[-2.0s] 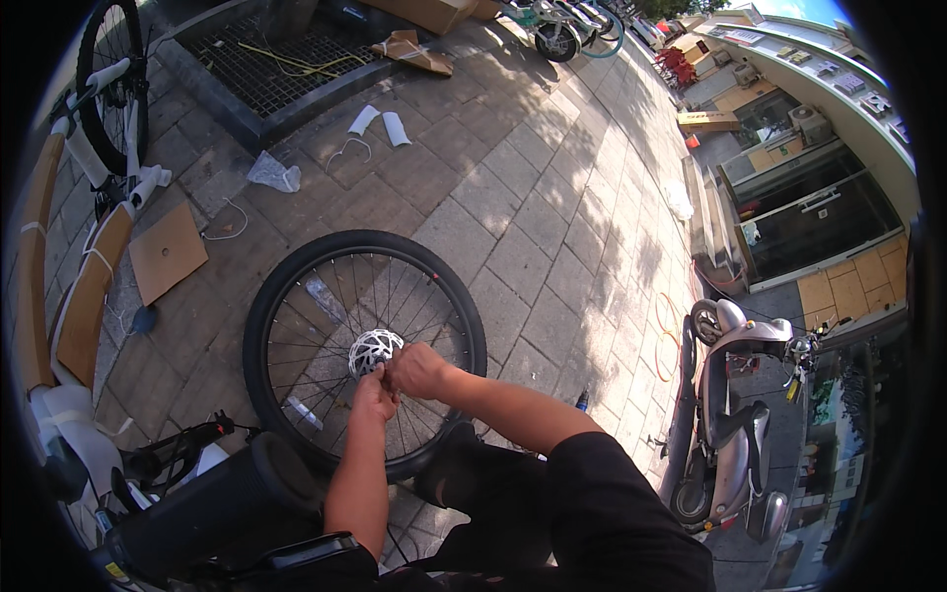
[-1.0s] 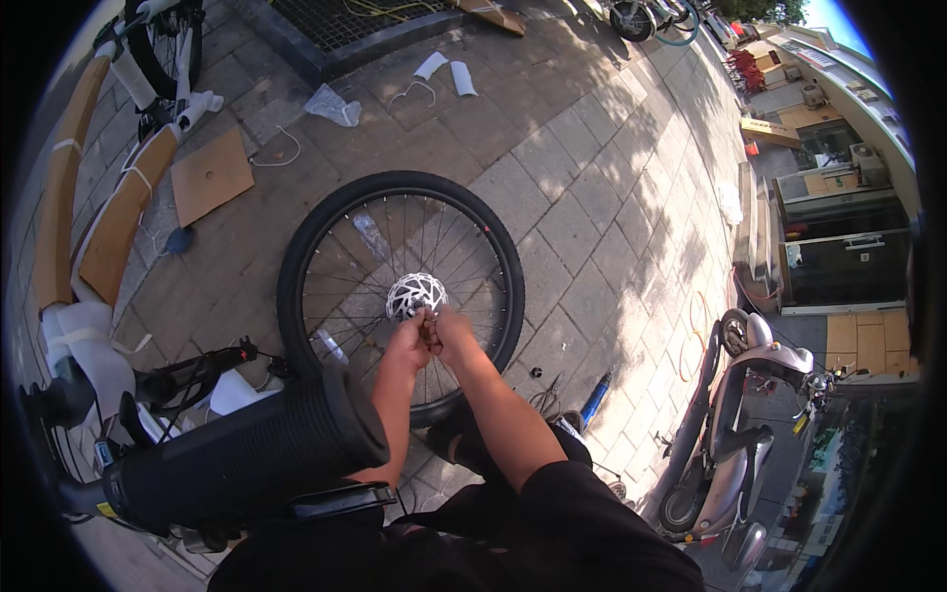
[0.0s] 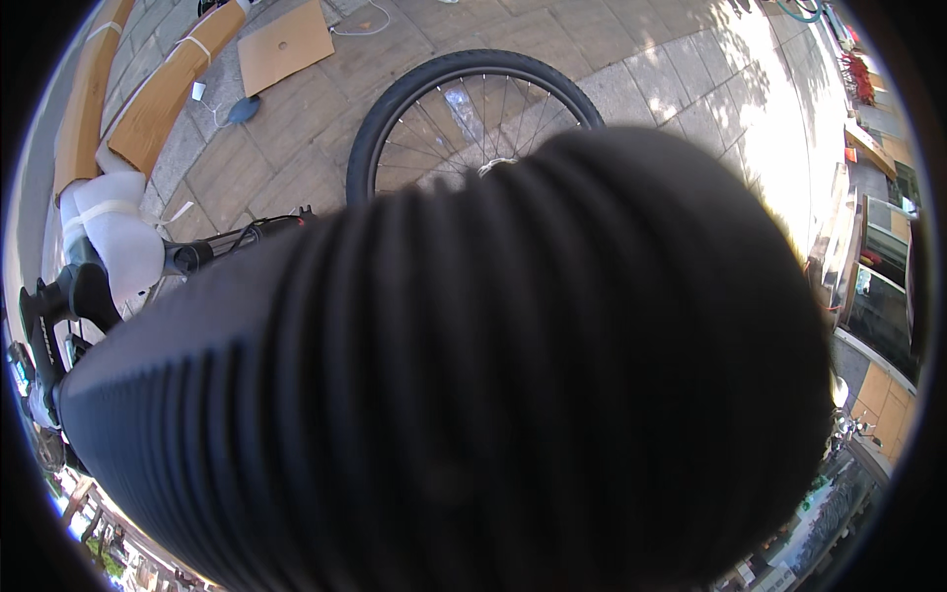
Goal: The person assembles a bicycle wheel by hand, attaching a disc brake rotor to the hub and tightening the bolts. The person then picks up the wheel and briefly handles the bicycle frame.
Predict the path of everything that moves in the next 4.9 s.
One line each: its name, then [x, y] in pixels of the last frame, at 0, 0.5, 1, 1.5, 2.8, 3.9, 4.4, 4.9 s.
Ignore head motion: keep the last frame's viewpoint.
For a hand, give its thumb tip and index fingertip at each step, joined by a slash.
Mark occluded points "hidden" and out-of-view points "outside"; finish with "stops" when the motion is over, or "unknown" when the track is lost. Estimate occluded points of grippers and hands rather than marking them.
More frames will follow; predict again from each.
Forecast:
small metal hex key: [522, 208] [518, 207] [534, 211] [528, 207] [552, 223] [551, 212] [535, 208] [541, 210]
left hand: [516, 201]/[525, 207] [522, 205]/[526, 211] [523, 204]/[532, 211] [522, 203]/[526, 210] [546, 215]/[552, 223] [538, 204]/[542, 213] [535, 200]/[541, 211] [541, 207]/[546, 214]
right hand: [521, 208]/[518, 219] [526, 220]/[534, 218] [546, 206]/[544, 223] [543, 229]/[546, 221] [559, 234]/[564, 242] [553, 215]/[567, 217] [539, 217]/[544, 227] [539, 214]/[550, 219]

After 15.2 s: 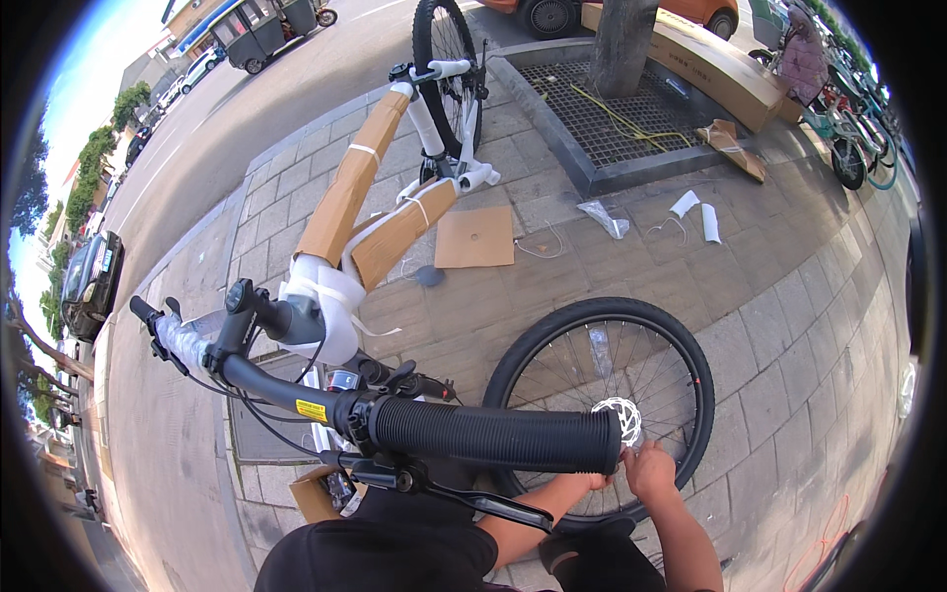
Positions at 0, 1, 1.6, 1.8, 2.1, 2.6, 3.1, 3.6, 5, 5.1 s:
right hand: [634, 453]/[643, 451] [615, 459]/[622, 450] [626, 462]/[632, 454] [612, 460]/[619, 462] [611, 452]/[620, 456] [625, 442]/[621, 452] [618, 454]/[625, 458] [621, 465]/[625, 458] [631, 466]/[629, 456] [632, 463]/[632, 454]

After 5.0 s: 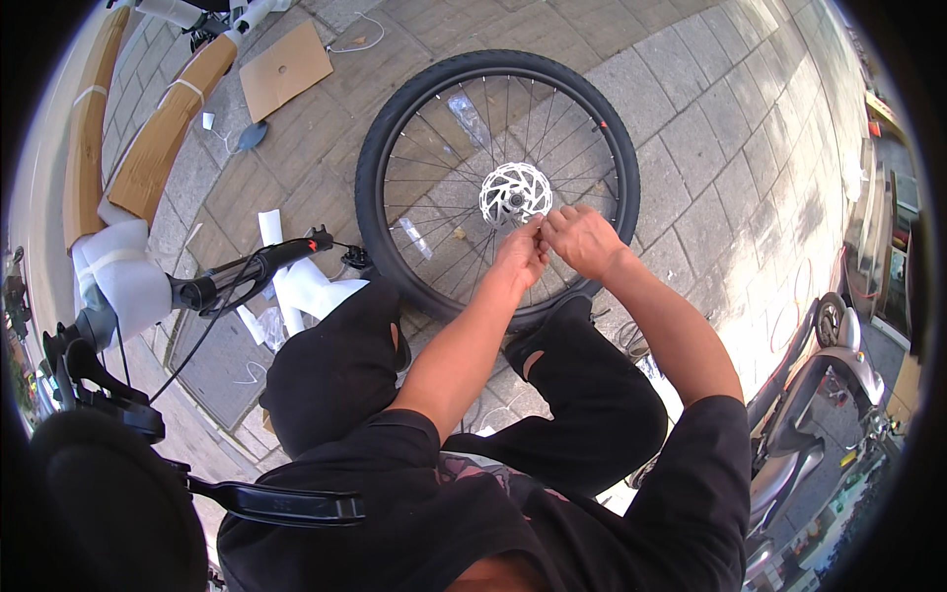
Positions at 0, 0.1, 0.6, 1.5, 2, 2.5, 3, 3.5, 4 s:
small metal hex key: [542, 219] [544, 218] [541, 208] [533, 195] stops
left hand: [540, 213]/[544, 221] [543, 208]/[546, 217] [539, 202]/[541, 211] [524, 191]/[531, 196] [527, 195]/[533, 202] [535, 195]/[530, 208] [533, 196]/[541, 203] [537, 190]/[544, 197] [529, 193]/[533, 204]
right hand: [559, 242]/[553, 231] [559, 238]/[555, 227] [548, 226]/[554, 220] [540, 186]/[538, 203] [531, 219]/[544, 212] [539, 224]/[544, 211] [548, 210]/[557, 205] [540, 193]/[534, 216] [532, 209]/[540, 204]

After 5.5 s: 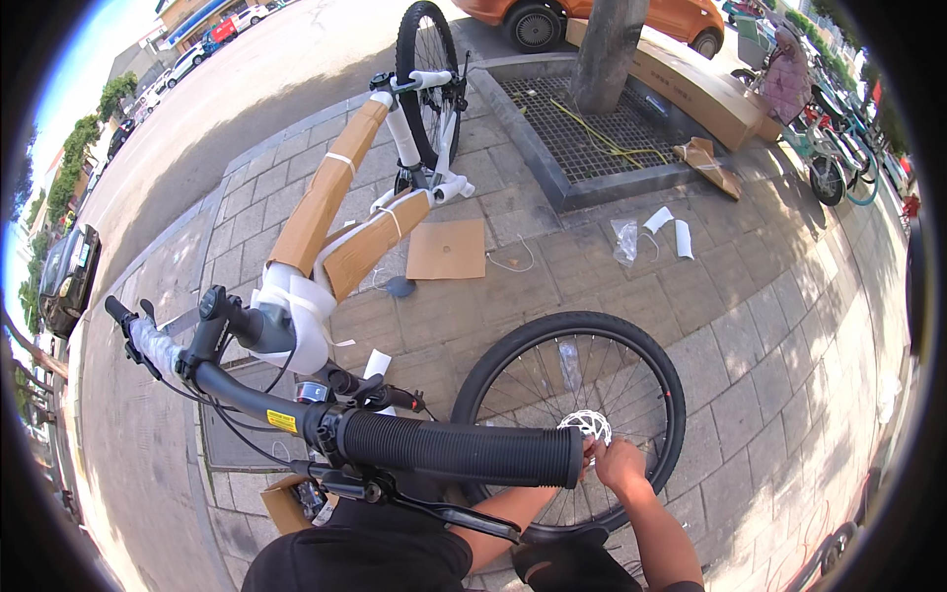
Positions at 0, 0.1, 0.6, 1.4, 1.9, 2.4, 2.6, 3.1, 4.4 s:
left hand: [590, 437]/[589, 447] [586, 438]/[586, 447] [587, 440]/[590, 451] [587, 434]/[586, 443] [590, 442]/[599, 446] [592, 436]/[590, 444] [589, 436]/[585, 444] [589, 435]/[592, 445] outside/[525, 578]
right hand: [601, 444]/[603, 449] [594, 456]/[604, 452] [582, 451]/[594, 449] [595, 460]/[605, 449] [594, 446]/[587, 455] [591, 464]/[595, 453] [590, 458]/[596, 451] [605, 440]/[589, 442] [607, 463]/[607, 456]

